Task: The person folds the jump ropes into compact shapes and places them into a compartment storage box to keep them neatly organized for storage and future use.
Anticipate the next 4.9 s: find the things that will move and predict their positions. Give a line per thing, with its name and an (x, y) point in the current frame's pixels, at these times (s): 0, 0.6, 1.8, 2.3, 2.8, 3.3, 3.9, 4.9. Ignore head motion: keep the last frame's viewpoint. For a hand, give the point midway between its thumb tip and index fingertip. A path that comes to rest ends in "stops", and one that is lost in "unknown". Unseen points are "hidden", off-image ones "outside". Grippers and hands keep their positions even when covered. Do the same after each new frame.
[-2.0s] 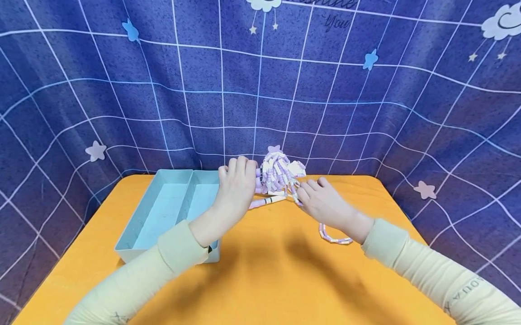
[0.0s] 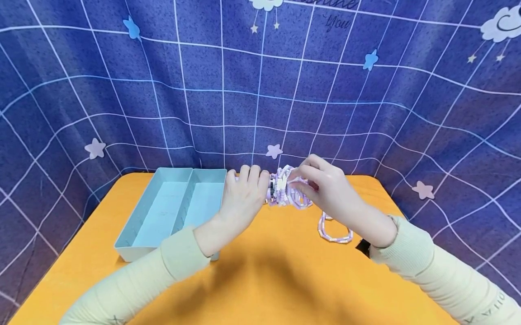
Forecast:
purple and white beaded jump rope: (280, 188) (280, 193) (284, 197) (284, 196) (288, 199) (287, 200) (276, 194) (241, 173)
left hand: (256, 177) (255, 182) (259, 186) (260, 185) (264, 188) (264, 191) (248, 191) (216, 177)
right hand: (286, 182) (281, 184) (294, 189) (290, 194) (288, 183) (294, 170) (298, 172) (283, 165)

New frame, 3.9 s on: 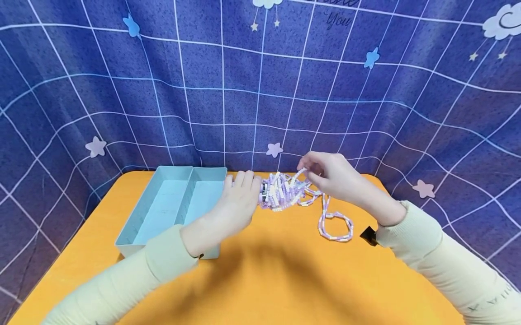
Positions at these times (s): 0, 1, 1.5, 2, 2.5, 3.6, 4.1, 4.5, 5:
purple and white beaded jump rope: (276, 192) (242, 172) (202, 162) (169, 172) (158, 184) (166, 196) (164, 202) stops
purple and white beaded jump rope: (313, 198) (313, 198) (313, 198) (313, 198) (313, 198) (295, 192) (297, 191) (298, 191) (304, 190)
left hand: (248, 190) (216, 175) (178, 173) (149, 188) (138, 198) (150, 209) (181, 186) (222, 183) (252, 180)
right hand: (298, 171) (283, 163) (267, 176) (261, 186) (259, 195) (263, 203) unknown

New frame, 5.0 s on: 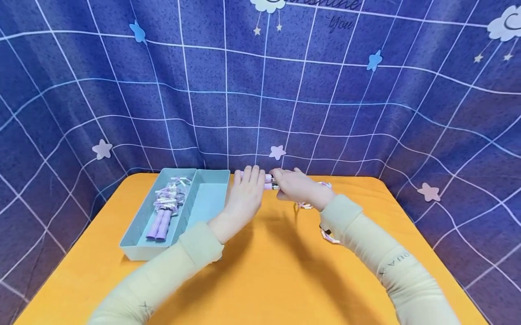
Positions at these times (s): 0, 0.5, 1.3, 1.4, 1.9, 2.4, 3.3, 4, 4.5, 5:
purple and white beaded jump rope: (293, 190) (295, 191) (288, 193) (287, 192) (296, 187) (301, 174) (279, 170) (298, 186) (306, 195) (312, 203)
left hand: (255, 182) (258, 179) (260, 186) (258, 187) (249, 175) (242, 157) (229, 150) (250, 170) (267, 183) (283, 188)
right hand: (271, 187) (270, 190) (281, 191) (282, 191) (298, 194) (301, 209) (310, 204) (309, 177) (306, 160) (306, 148)

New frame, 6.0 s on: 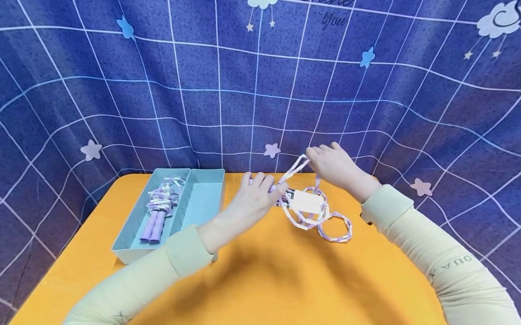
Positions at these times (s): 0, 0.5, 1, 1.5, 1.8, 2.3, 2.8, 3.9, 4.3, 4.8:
purple and white beaded jump rope: (303, 202) (292, 183) (277, 169) (263, 163) (263, 166) (270, 175) (281, 186) (300, 210) (304, 214) (294, 209)
left hand: (274, 188) (257, 169) (240, 154) (229, 151) (229, 155) (236, 165) (250, 173) (273, 193) (278, 197) (266, 194)
right hand: (306, 162) (300, 190) (295, 213) (296, 213) (298, 204) (305, 177) (306, 151) (310, 127) (307, 140) (306, 159)

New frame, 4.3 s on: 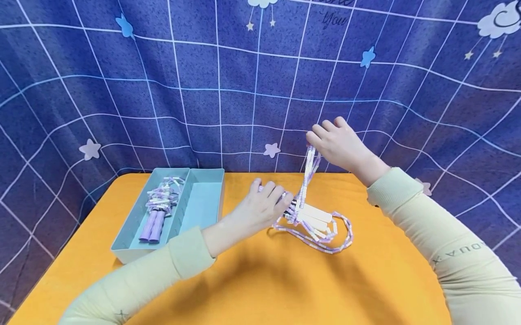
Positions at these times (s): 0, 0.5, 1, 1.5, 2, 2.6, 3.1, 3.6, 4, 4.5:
purple and white beaded jump rope: (304, 214) (294, 209) (287, 199) (280, 180) (269, 165) (261, 165) (265, 179) (274, 191) (280, 195) (297, 208)
left hand: (278, 197) (266, 194) (255, 186) (247, 173) (236, 163) (231, 161) (236, 169) (249, 178) (255, 182) (273, 190)
right hand: (307, 140) (306, 159) (306, 177) (299, 192) (292, 205) (289, 211) (289, 205) (292, 184) (299, 165) (293, 151)

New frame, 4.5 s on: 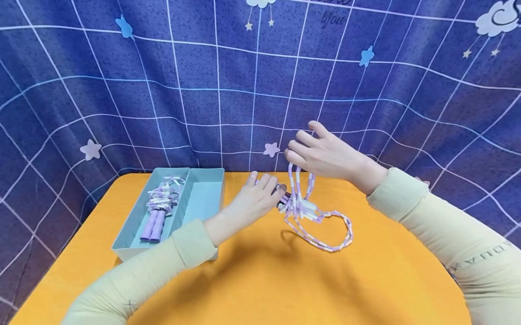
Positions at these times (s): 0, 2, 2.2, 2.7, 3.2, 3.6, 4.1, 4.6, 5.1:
purple and white beaded jump rope: (296, 207) (282, 184) (282, 180) (268, 168) (254, 167) (247, 168) (253, 176) (270, 192) (289, 210)
left hand: (273, 189) (251, 176) (250, 172) (240, 164) (229, 161) (224, 163) (230, 168) (247, 183) (266, 196)

